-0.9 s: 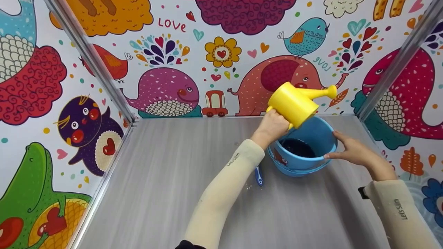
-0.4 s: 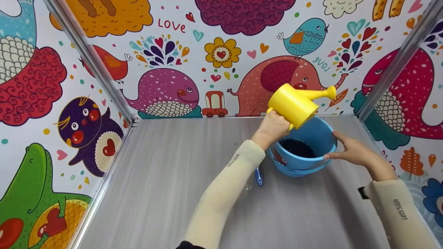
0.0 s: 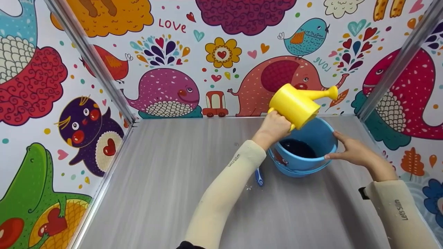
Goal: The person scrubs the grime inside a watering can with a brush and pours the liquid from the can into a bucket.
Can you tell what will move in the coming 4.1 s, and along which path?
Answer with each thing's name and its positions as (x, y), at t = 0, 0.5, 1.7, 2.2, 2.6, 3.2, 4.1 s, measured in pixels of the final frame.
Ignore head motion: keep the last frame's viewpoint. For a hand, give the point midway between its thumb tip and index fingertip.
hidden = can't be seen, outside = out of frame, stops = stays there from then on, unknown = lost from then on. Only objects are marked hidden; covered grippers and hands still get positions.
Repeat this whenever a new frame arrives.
yellow watering can: (295, 106) (293, 107) (278, 110) (270, 111) (265, 110) (264, 110) (236, 113)
left hand: (287, 129) (286, 131) (275, 133) (268, 135) (268, 135) (265, 129) (236, 125)

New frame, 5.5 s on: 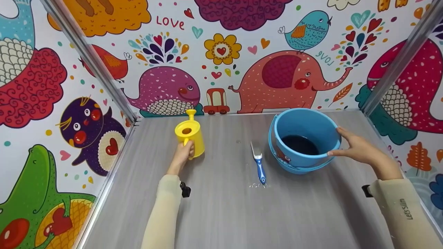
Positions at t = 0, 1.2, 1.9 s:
yellow watering can: (190, 138) (194, 148) (195, 148)
left hand: (191, 149) (199, 163) (203, 164)

